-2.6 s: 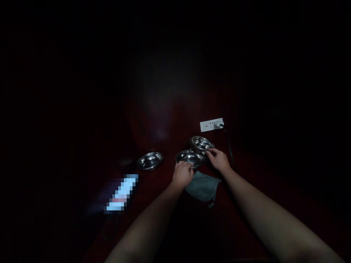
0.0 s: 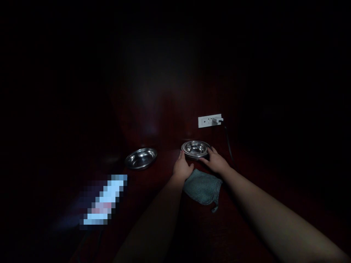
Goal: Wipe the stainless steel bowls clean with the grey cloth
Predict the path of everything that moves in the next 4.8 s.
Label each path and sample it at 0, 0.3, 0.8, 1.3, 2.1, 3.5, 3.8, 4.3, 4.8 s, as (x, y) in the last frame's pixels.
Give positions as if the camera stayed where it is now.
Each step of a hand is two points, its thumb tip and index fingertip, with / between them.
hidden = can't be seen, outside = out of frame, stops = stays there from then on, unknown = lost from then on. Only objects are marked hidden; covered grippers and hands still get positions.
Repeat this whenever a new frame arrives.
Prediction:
grey cloth: (203, 188) (203, 188) (203, 188) (200, 189) (202, 190) hidden (214, 180) (211, 173) (211, 173)
stainless steel bowl: (141, 159) (141, 159) (141, 159) (140, 159) (143, 158) (194, 168) (193, 170) (188, 167) (187, 166)
left hand: (193, 165)/(183, 150) (193, 165)/(182, 150) (188, 163)/(182, 154) (159, 166)/(159, 159) (150, 162)/(148, 158) (179, 177)/(180, 178) (180, 182)/(182, 179) (175, 168)/(172, 158) (176, 174)/(175, 166)
right hand: (200, 158)/(206, 148) (200, 158)/(206, 148) (202, 158)/(209, 146) (196, 177)/(205, 177) (205, 177)/(203, 170) unknown

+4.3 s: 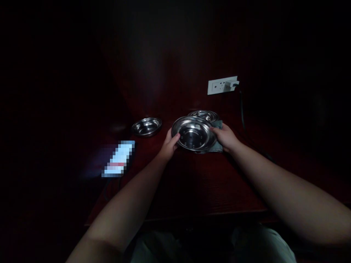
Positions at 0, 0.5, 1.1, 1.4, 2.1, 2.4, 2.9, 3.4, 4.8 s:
grey cloth: (216, 139) (217, 139) (208, 124) (203, 129) (198, 143) (197, 145) (199, 152) (201, 152) (194, 144)
stainless steel bowl: (193, 134) (192, 133) (196, 135) (196, 136) (198, 135) (198, 136) (198, 135) (200, 135) hidden
left hand: (180, 134)/(177, 126) (181, 140)/(180, 133) (184, 143)/(181, 130) (186, 142)/(183, 129) (187, 139)/(184, 130) (186, 134)/(184, 129) stops
right hand: (210, 128)/(209, 126) (211, 124)/(212, 125) (205, 130)/(211, 130) (201, 137)/(205, 136) (198, 151)/(197, 150) (195, 153)/(196, 155) (192, 144)/(189, 152) (195, 146)/(206, 157) (195, 154)/(185, 153)

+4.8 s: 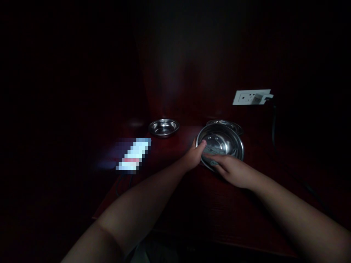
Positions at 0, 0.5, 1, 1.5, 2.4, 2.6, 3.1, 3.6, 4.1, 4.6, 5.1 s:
grey cloth: (212, 154) (213, 150) (213, 157) (216, 160) (215, 161) (216, 159) (212, 154) (217, 147) (216, 154) (212, 157) (215, 147)
right hand: (214, 166)/(202, 163) (219, 163)/(200, 152) (221, 167)/(203, 162) (223, 166)/(210, 165) (222, 168)/(209, 167) (224, 166)/(214, 168) (216, 166)/(202, 160) (216, 162)/(208, 144) (214, 165)/(202, 161) (217, 161)/(207, 161) (223, 161)/(209, 150)

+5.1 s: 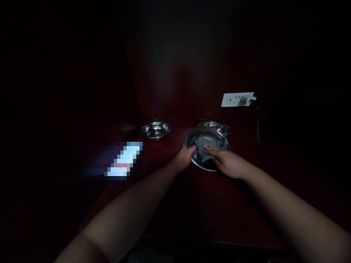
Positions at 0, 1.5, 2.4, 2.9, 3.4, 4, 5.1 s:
grey cloth: (207, 148) (204, 153) (203, 158) (202, 156) (203, 162) (204, 162) (203, 157)
right hand: (214, 161)/(201, 151) (209, 166)/(194, 158) (211, 169)/(197, 165) (209, 161)/(198, 163) (206, 171)/(197, 162) (205, 159)/(201, 159) (209, 163)/(201, 156)

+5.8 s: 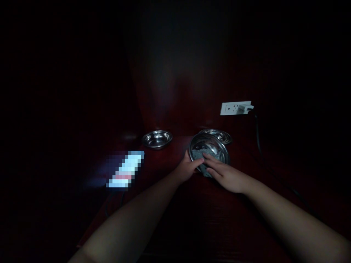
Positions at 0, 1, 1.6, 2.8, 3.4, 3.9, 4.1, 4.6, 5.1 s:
grey cloth: (202, 161) (204, 161) (204, 161) (204, 161) (204, 162) (207, 166) stops
right hand: (206, 170)/(199, 161) (205, 185)/(198, 161) (205, 183)/(198, 161) (205, 175)/(198, 165) (206, 175)/(199, 166) (207, 173)/(207, 177) (207, 173)/(208, 179) (206, 174)/(203, 177) (206, 174)/(204, 177)

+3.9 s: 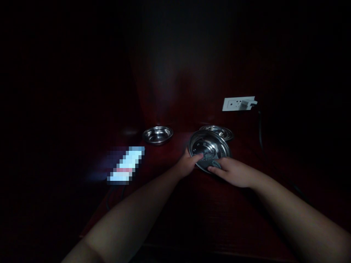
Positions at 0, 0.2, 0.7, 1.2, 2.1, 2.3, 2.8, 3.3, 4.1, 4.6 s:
right hand: (208, 169)/(208, 173) (208, 169)/(208, 174) (207, 169)/(204, 172) (207, 169)/(205, 172) (207, 170)/(199, 165) (208, 169)/(200, 162) (207, 169)/(197, 164) (208, 169)/(202, 169) stops

